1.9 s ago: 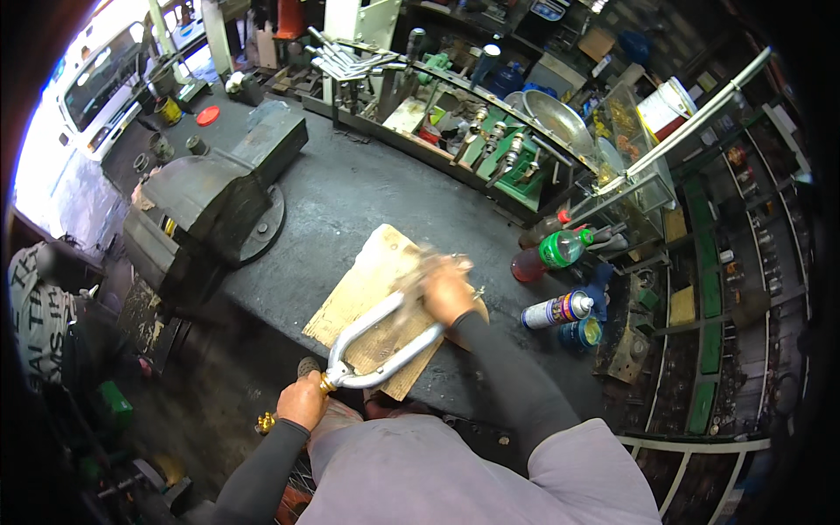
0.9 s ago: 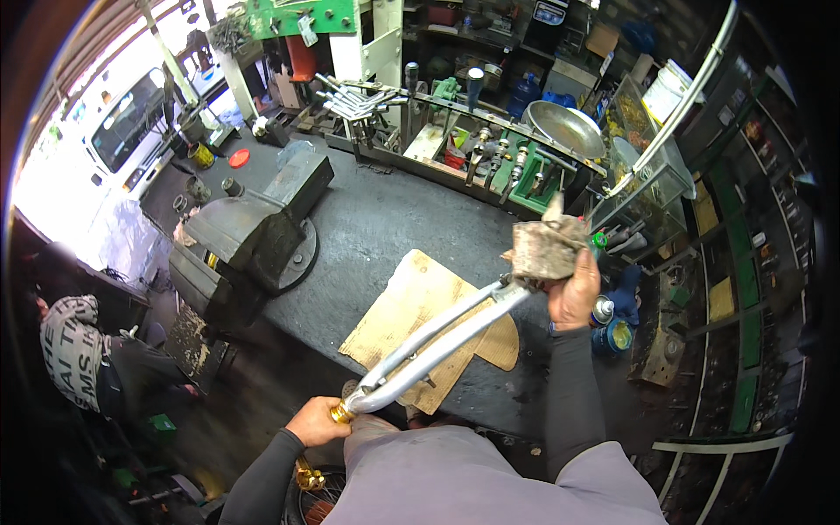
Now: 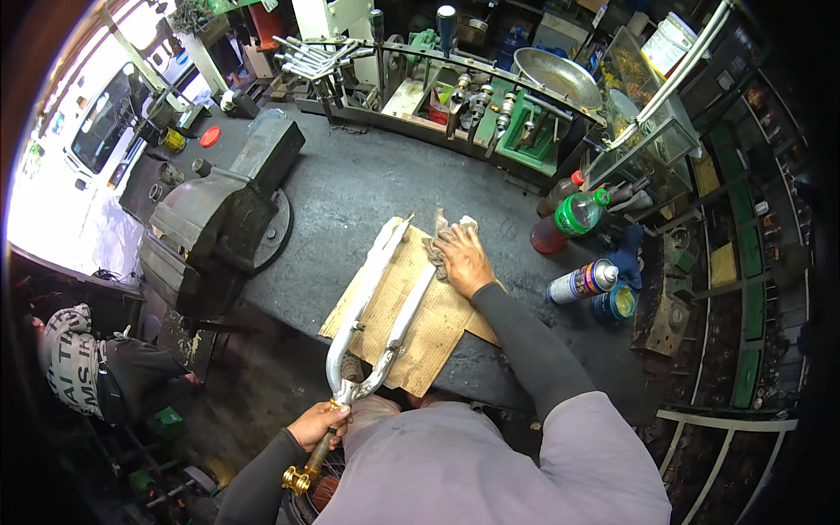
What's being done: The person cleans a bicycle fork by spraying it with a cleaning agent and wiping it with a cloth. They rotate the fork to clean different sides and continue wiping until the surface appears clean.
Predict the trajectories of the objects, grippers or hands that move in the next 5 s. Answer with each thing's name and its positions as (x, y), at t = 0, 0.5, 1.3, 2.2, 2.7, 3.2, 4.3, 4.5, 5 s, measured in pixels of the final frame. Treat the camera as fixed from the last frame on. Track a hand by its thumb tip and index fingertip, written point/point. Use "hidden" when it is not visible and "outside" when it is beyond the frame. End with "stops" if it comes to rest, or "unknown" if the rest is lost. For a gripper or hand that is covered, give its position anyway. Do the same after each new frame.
silver bicycle fork with gold stem: (346, 387) (342, 388) (341, 388) (349, 370) (341, 369) (343, 376) (352, 397) (355, 392) (358, 386)
dirty brownish cloth: (444, 245) (441, 251) (373, 388) (395, 354) (377, 368) (397, 316) (407, 258) (383, 331) (346, 355)
left hand: (348, 408)/(348, 421) (341, 406)/(343, 422) (336, 403)/(348, 427) (338, 374)/(350, 405) (322, 365)/(342, 402) (342, 397)/(339, 400) (349, 425)/(342, 419) (357, 423)/(354, 419) (356, 422)/(353, 422)
right hand: (444, 251)/(436, 239) (421, 276)/(413, 267) (383, 415)/(366, 399) (404, 350)/(400, 345) (398, 365)/(391, 349) (396, 326)/(394, 312) (440, 257)/(428, 249) (399, 355)/(392, 345) (374, 382)/(370, 377)

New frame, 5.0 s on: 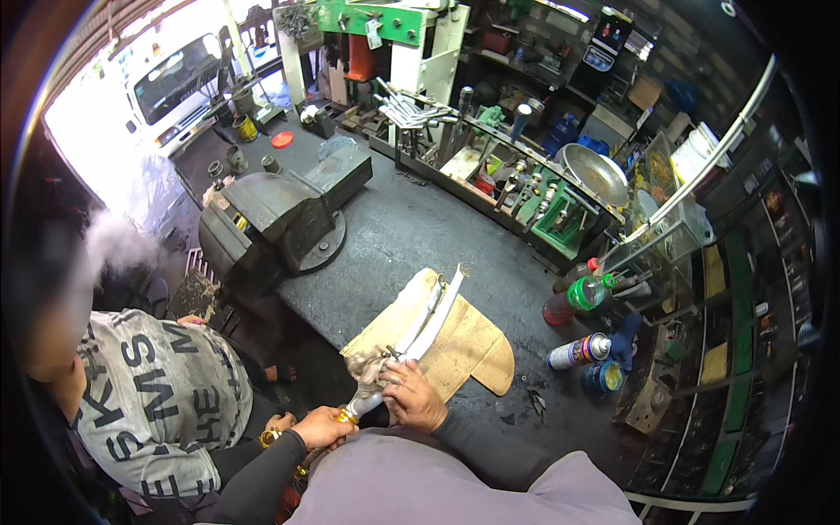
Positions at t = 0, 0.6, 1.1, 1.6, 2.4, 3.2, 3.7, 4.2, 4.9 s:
silver bicycle fork with gold stem: (366, 399) (358, 404) (352, 403) (350, 402) (354, 380) (442, 294) (461, 324) (488, 283) (557, 288)
dirty brownish cloth: (371, 369) (498, 272) (495, 298) (415, 318) (510, 342) stops
left hand: (357, 429)/(353, 429) (352, 429)/(343, 420) (342, 422)/(330, 415) (340, 422)/(330, 414) (332, 399)/(322, 390) (452, 260)/(453, 243) (454, 318)/(467, 303) (345, 493)/(338, 487) (312, 482)/(309, 476)
right hand: (385, 398)/(384, 392) (529, 280)/(525, 269) (499, 311)/(499, 302) (419, 325)/(408, 318) (483, 398)/(502, 372) (503, 302)/(516, 236) (439, 229)/(429, 225) (540, 205)/(532, 178) (632, 260)/(627, 231)

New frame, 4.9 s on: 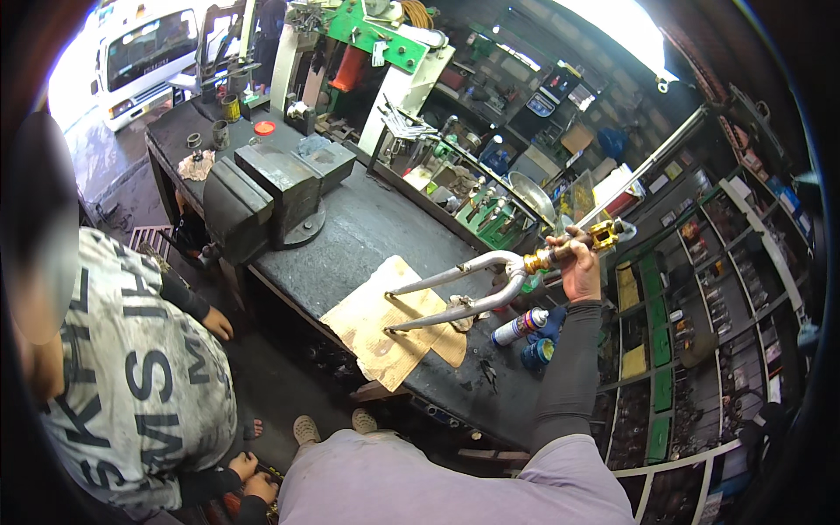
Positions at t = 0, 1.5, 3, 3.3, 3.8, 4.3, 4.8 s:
silver bicycle fork with gold stem: (517, 266) (505, 293) (511, 293) (509, 291) (510, 278) (504, 278) (489, 281)
left hand: (273, 484)/(268, 477) outside (312, 523)/(300, 521) outside (394, 447)/(477, 456) (251, 362)/(252, 323) (469, 418)/(485, 383)
right hand: (572, 243)/(567, 227) (524, 216)/(524, 204) (525, 216)/(530, 206) (517, 216)/(524, 209) (514, 208)/(518, 200) (505, 209)/(509, 193) (485, 226)/(489, 201)

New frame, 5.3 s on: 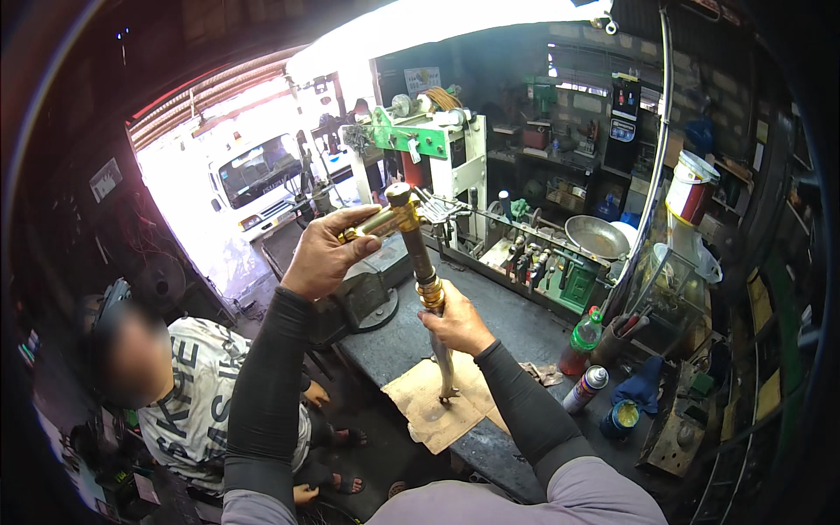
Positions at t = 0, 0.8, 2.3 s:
silver bicycle fork with gold stem: (433, 303) (493, 291) (483, 289)
left hand: (381, 244)/(380, 212) (380, 461)/(374, 449) outside
right hand: (421, 315)/(426, 287) (483, 299)/(479, 273) (467, 289)/(474, 276)

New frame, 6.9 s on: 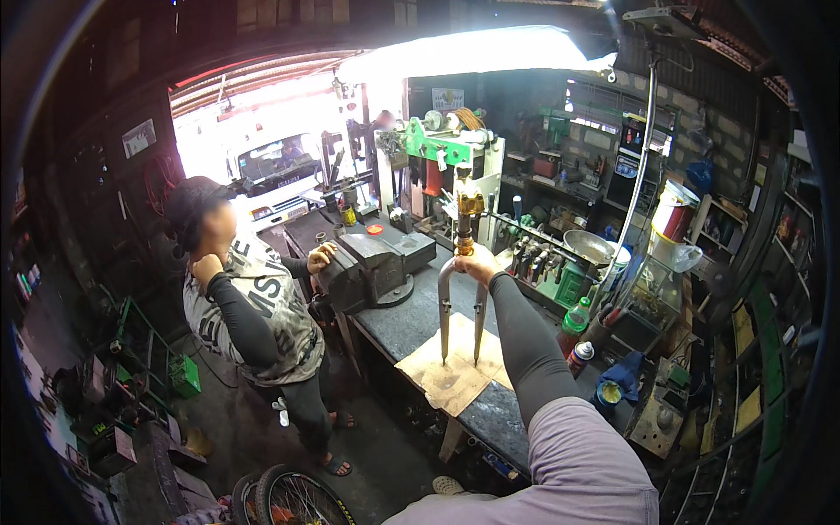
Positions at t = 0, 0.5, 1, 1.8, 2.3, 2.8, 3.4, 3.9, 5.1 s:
silver bicycle fork with gold stem: (463, 261) (465, 260) (462, 259) (470, 268) (473, 265) (479, 285) (470, 275) (469, 264) (466, 264)
right hand: (454, 262)/(454, 258) (456, 263)/(456, 259) (456, 262)/(456, 256) (460, 276)/(459, 264) (460, 273)/(457, 260) (459, 267)/(455, 259) (458, 279)/(459, 269) (463, 270)/(461, 260) (457, 271)/(455, 258)

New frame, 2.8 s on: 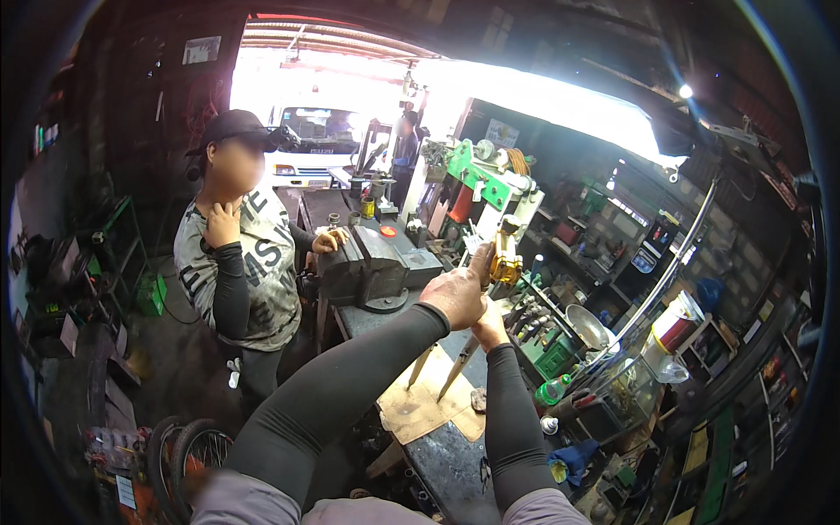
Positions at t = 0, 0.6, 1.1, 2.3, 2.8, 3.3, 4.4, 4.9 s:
silver bicycle fork with gold stem: (474, 328) (468, 315) (471, 305) stops
left hand: (480, 301)/(479, 243) (315, 458)/(306, 439) outside outside outside outside outside outside

